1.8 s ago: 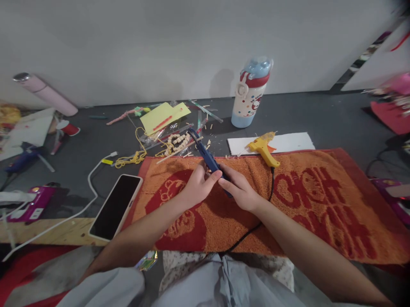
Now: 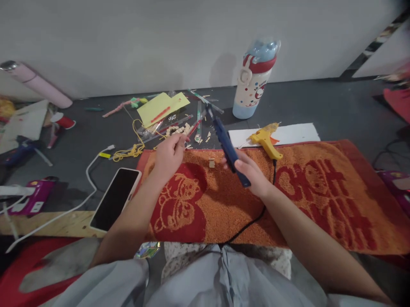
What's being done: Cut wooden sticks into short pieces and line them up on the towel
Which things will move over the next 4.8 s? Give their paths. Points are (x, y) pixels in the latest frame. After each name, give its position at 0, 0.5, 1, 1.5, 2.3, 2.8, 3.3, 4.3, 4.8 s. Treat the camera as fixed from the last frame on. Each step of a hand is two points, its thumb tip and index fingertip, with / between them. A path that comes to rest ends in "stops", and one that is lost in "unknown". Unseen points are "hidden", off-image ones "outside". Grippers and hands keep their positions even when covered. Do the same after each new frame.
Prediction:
blue hand cutter: hidden (238, 134) (237, 135) (236, 135) (228, 143) (209, 161) (208, 159) (210, 152) (205, 149)
thin wooden stick: (176, 145) (192, 158) (192, 158) (192, 158) (183, 149) (173, 139) (170, 141) (178, 138) (175, 139)
left hand: (186, 138)/(190, 144) (204, 157)/(207, 157) (206, 158)/(207, 158) (205, 158)/(206, 158) (195, 142)/(195, 142) (181, 136)/(182, 138) (182, 142)/(185, 147) (190, 146)/(188, 146) (220, 161)/(215, 153)

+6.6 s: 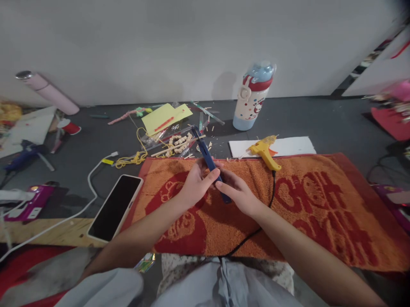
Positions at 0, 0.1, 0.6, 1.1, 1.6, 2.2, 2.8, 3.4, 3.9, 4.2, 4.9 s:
blue hand cutter: (209, 161) (209, 161) (214, 160) (210, 167) (210, 170) (211, 166) (214, 169) (211, 171) (190, 172) (188, 170) (187, 171)
thin wooden stick: (179, 147) (179, 147) (184, 145) (179, 151) (178, 153) (178, 153) (177, 156) (158, 152) (158, 154) (160, 157) (161, 157)
left hand: (220, 169)/(214, 161) (221, 170)/(214, 161) (209, 162)/(209, 158) (190, 151)/(191, 155) (195, 157)/(193, 150) (189, 152)/(190, 160) (191, 152)/(189, 159) (166, 153)/(170, 154) (164, 155)/(168, 153) (168, 156)/(172, 156) (169, 156)/(173, 159)
right hand: (215, 182)/(208, 168) (214, 184)/(207, 170) (216, 181)/(212, 169) (215, 193)/(213, 172) (216, 196)/(212, 174) (215, 193)/(216, 167) (217, 196)/(213, 173) (212, 191)/(210, 176) (189, 188)/(191, 186) (190, 185)/(190, 188) (190, 186)/(192, 192)

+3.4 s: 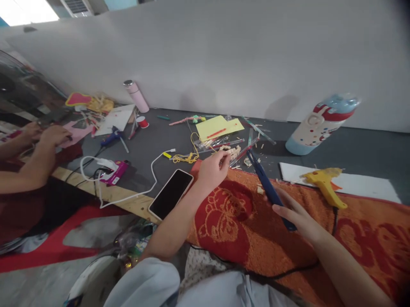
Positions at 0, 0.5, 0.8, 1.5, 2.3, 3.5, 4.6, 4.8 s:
blue hand cutter: (267, 184) (248, 180) stops
left hand: (230, 157)/(230, 159) (224, 158)/(226, 157) (227, 160)/(228, 161) stops
right hand: (269, 204)/(262, 189) (250, 194)/(246, 193) (251, 191)/(244, 194) (251, 193)/(247, 199) (249, 193)/(245, 199) (245, 196)/(243, 201) (250, 194)/(243, 200) (251, 194)/(243, 198)

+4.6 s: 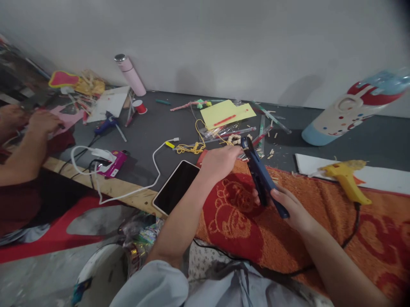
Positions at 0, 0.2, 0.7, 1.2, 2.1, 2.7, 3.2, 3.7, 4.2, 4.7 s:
blue hand cutter: (261, 175) (262, 174) (259, 172) (264, 173) (262, 171) (270, 164) (268, 162) (268, 162) (272, 162) (267, 169)
thin wooden stick: (229, 151) (230, 150) (228, 149) (228, 153) (230, 149) (237, 144) (237, 144) (237, 144) (239, 144) (232, 148)
left hand: (235, 154)/(240, 155) (238, 153)/(239, 154) (240, 152)/(238, 153) (240, 152)/(242, 157) (241, 152)/(240, 154) (290, 179)/(276, 168) (291, 180)/(275, 168) (291, 179)/(274, 168) (281, 175)/(267, 161) (252, 152)/(247, 152)
right hand: (269, 190)/(258, 195) (269, 190)/(258, 194) (266, 188)/(258, 196) (270, 191)/(258, 188) (266, 189)/(261, 190) (271, 187)/(260, 177) (269, 189)/(261, 177) (269, 188)/(261, 178) (276, 184)/(265, 172) (274, 191)/(269, 171)

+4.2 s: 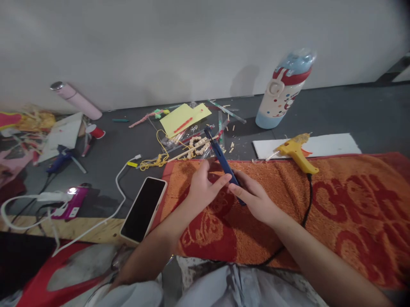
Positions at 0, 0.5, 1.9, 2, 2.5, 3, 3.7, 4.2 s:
blue hand cutter: (223, 162) (220, 170) (224, 171) (224, 171) (224, 174) (224, 179) (225, 172) (224, 172)
thin wooden stick: (188, 153) (185, 158) (186, 161) (186, 161) (188, 164) (185, 169) (186, 162) (187, 162)
left hand: (230, 174)/(220, 161) (203, 157)/(202, 157) (201, 157)/(202, 163) (201, 157)/(202, 163) (202, 165)/(203, 149) (199, 173)/(202, 157) (204, 159)/(201, 162) (202, 158)/(201, 169)
right hand: (227, 184)/(221, 173) (227, 192)/(225, 171) (232, 196)/(227, 168) (232, 197)/(227, 167) (236, 201)/(229, 166) (239, 207)/(228, 176) (232, 196)/(230, 167) (232, 201)/(228, 167)

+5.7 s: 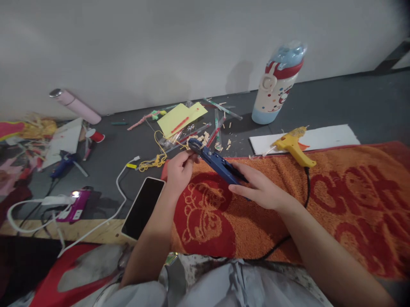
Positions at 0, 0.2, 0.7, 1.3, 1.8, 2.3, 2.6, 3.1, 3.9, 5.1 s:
left hand: (195, 155)/(199, 161) (196, 155)/(201, 162) (194, 156)/(200, 164) (193, 156)/(197, 165) (192, 157)/(195, 167) (194, 155)/(194, 165) (194, 155)/(193, 167) (196, 157)/(195, 158) (228, 176)/(223, 163) (194, 157)/(193, 152)
right hand: (228, 186)/(222, 167) (228, 187)/(222, 167) (228, 188)/(222, 168) (227, 187)/(221, 170) (226, 186)/(220, 175) (227, 188)/(221, 173) (227, 187)/(222, 175) (226, 180)/(222, 167) (222, 185)/(216, 173) (224, 180)/(221, 166)

